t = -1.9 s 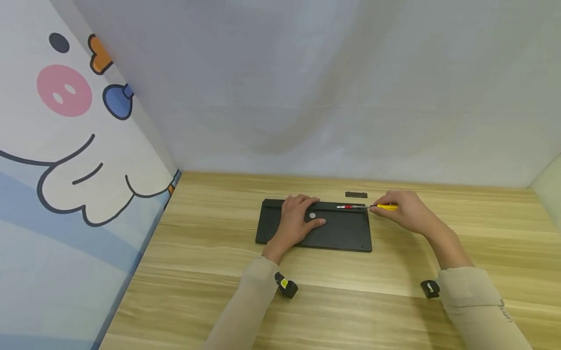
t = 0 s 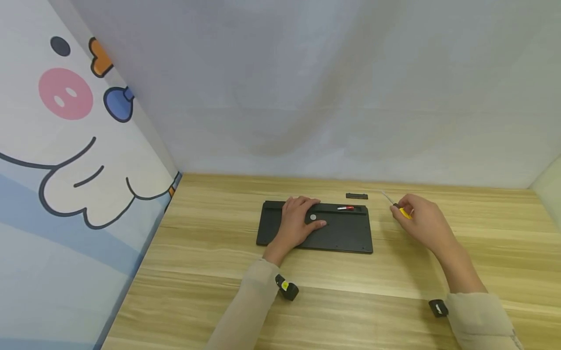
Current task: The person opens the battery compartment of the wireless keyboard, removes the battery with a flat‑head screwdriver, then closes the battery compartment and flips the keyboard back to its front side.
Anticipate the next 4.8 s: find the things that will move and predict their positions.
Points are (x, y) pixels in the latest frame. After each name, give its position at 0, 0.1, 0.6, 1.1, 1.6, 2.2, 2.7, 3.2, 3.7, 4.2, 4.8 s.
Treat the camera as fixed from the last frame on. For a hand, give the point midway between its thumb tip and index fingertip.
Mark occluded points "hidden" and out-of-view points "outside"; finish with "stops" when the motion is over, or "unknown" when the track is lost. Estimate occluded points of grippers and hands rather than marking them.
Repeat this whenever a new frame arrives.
yellow-handled screwdriver: (399, 207) (401, 210) (414, 230) stops
red and silver battery: (345, 208) (345, 208) (345, 208) (345, 208) (345, 208) (345, 208) (345, 208) (346, 207) (346, 207) (363, 195) (383, 189)
right hand: (385, 208) (387, 210) (395, 222) (394, 226) (393, 213) (365, 203) (350, 203) (343, 207) (345, 207) (362, 196) (379, 191)

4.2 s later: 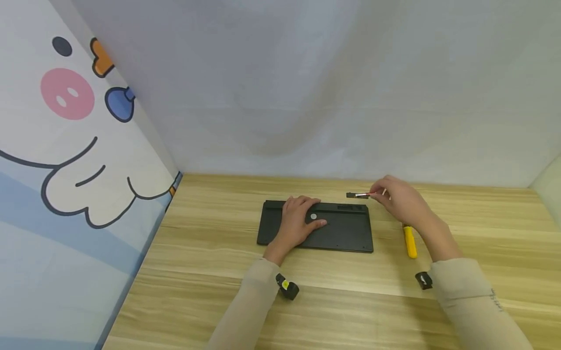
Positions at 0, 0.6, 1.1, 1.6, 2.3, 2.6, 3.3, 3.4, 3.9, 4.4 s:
red and silver battery: (364, 194) (383, 188) (391, 191) (396, 195) (397, 198) (397, 198) hidden hidden hidden hidden
right hand: (363, 195) (380, 190) (387, 192) (391, 196) (391, 199) (391, 198) (377, 191) (373, 192) (353, 194) (352, 194)

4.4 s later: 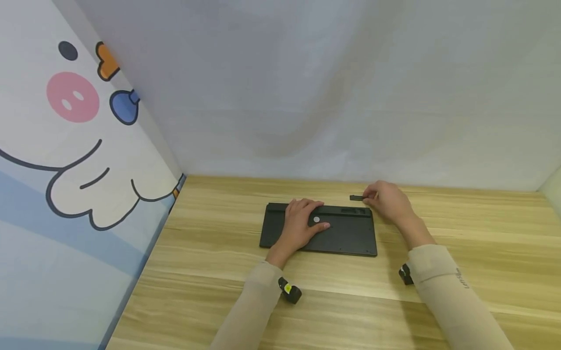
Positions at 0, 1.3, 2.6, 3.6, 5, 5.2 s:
black battery cover: (360, 198) (359, 195) (352, 211) stops
right hand: (356, 199) (355, 194) (350, 205) (347, 209) stops

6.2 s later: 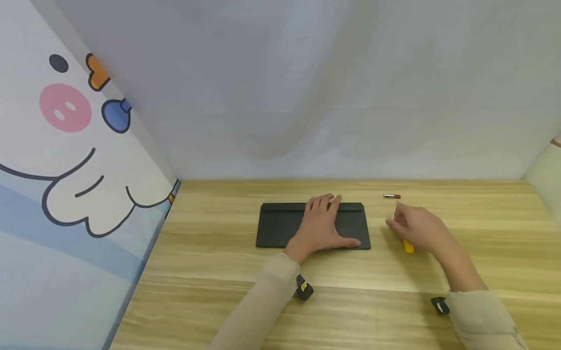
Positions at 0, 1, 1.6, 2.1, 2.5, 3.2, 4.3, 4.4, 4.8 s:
black wireless keyboard: (313, 226) (312, 229) (311, 222) (313, 210) (312, 205) (307, 197) (306, 199) (309, 200) (316, 199)
left hand: (342, 216) (357, 225) (356, 214) (352, 195) (345, 182) (320, 163) (287, 159) stops
right hand: (382, 221) (392, 233) (394, 232) (392, 232) (393, 233) (394, 235) (347, 225) (341, 226) (325, 233)

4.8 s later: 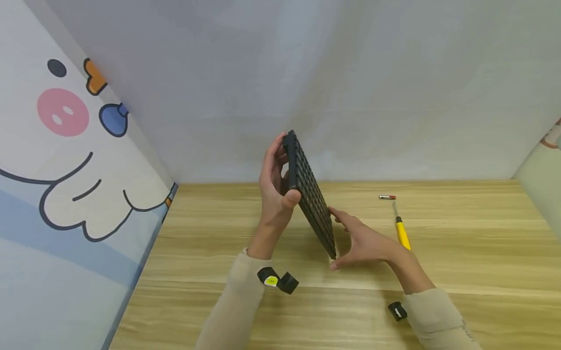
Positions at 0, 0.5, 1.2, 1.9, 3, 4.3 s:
black wireless keyboard: (313, 197) (314, 198) (311, 199) (313, 205) (316, 214) (317, 221)
left hand: (286, 160) (280, 160) (266, 171) (261, 192) (262, 209) (266, 219)
right hand: (323, 231) (326, 228) (339, 224) (352, 219) (354, 216) (352, 220)

